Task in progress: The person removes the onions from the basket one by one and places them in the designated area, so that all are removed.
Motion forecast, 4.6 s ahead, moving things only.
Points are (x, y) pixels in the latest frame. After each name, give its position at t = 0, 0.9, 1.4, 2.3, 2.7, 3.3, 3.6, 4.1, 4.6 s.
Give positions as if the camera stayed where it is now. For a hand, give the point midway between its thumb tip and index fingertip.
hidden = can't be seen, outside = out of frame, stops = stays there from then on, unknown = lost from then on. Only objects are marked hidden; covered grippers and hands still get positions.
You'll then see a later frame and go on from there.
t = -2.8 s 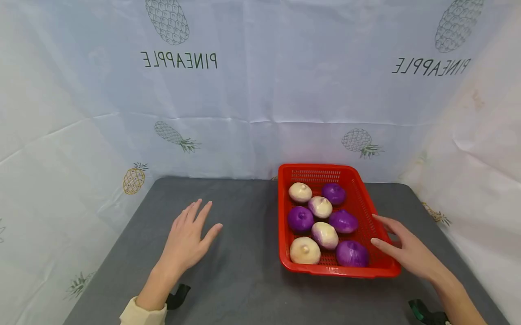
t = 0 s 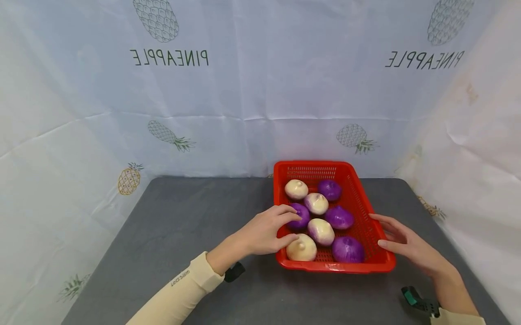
white onion with purple base: (321, 232) (321, 232) (321, 232) (323, 234) (323, 234) (320, 231) (316, 229) (299, 221) (265, 204)
left hand: (300, 233) (311, 247) (316, 248) (330, 241) (331, 241) (326, 238) (321, 235) (303, 227) (268, 209)

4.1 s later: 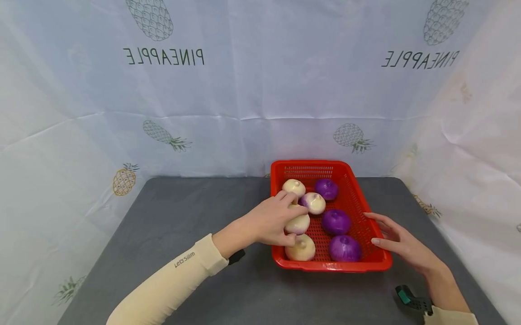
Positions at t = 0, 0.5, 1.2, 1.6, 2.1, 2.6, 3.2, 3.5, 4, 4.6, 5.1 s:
white onion with purple base: (296, 221) (262, 204) (227, 188) (215, 192) (205, 198) (203, 199) stops
left hand: (300, 227) (265, 209) (228, 189) (217, 194) (206, 199) (206, 197) (221, 192) (234, 194) (262, 214) (291, 240) (309, 247)

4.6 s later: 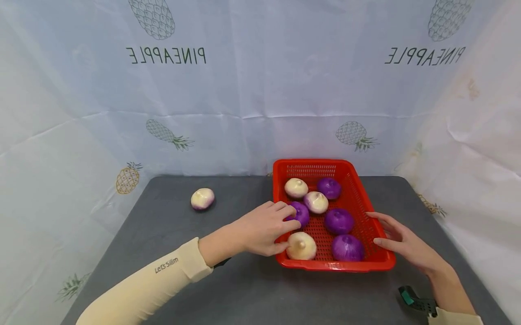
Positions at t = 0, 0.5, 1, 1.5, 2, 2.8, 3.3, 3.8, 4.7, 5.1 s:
white onion with pointed tip: (301, 246) (301, 246) (303, 247) (304, 245) (307, 244) (312, 234) (299, 221) (274, 204) (238, 194) (234, 196)
left hand: (293, 239) (311, 246) (312, 249) (314, 250) (316, 253) (318, 243) (303, 230) (278, 210) (244, 197) (239, 199)

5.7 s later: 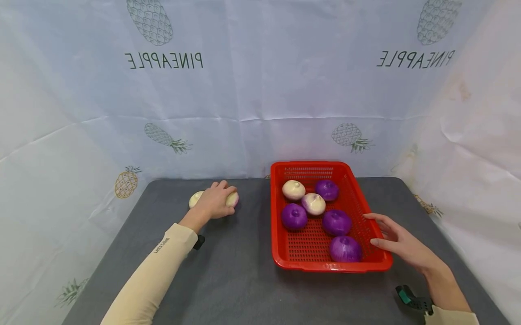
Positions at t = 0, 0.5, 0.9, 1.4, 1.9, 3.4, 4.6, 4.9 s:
purple onion: (294, 217) (294, 217) (294, 217) (294, 217) (294, 217) (295, 217) (303, 209) (302, 204)
left hand: (234, 201) (232, 202) (234, 200) (238, 194) (256, 187) (302, 218) (312, 215) (310, 210)

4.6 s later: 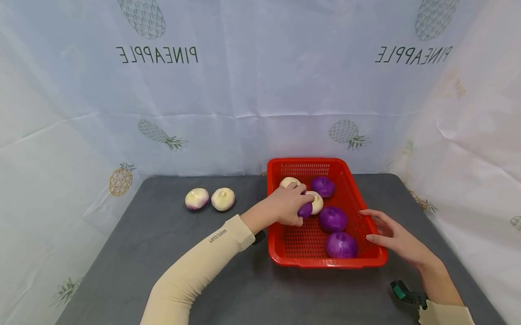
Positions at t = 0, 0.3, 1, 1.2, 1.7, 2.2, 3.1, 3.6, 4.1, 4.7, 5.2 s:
purple onion: (300, 207) (300, 202) (269, 179) (260, 177) (254, 186) (253, 194) (250, 197) stops
left hand: (309, 213) (307, 207) (275, 183) (266, 178) (258, 187) (259, 195) (257, 199) (256, 200) (256, 196) (262, 179) (280, 173)

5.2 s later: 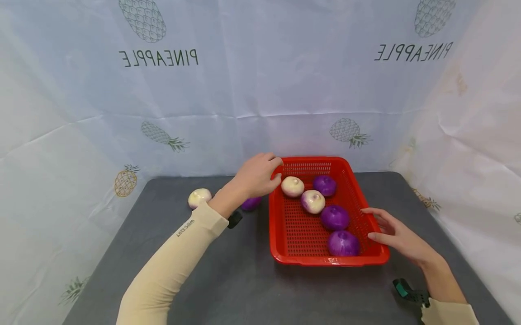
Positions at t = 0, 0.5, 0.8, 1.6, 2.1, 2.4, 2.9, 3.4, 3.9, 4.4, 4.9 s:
white onion with purple side: (313, 201) (313, 201) (313, 201) (312, 203) (312, 204) (315, 203) (317, 195) (300, 192) (277, 192) (256, 199) (243, 211)
left hand: (281, 172) (306, 174) (318, 181) (325, 201) (325, 206) (326, 204) (327, 200) (306, 199) (280, 197) (259, 203) (247, 216)

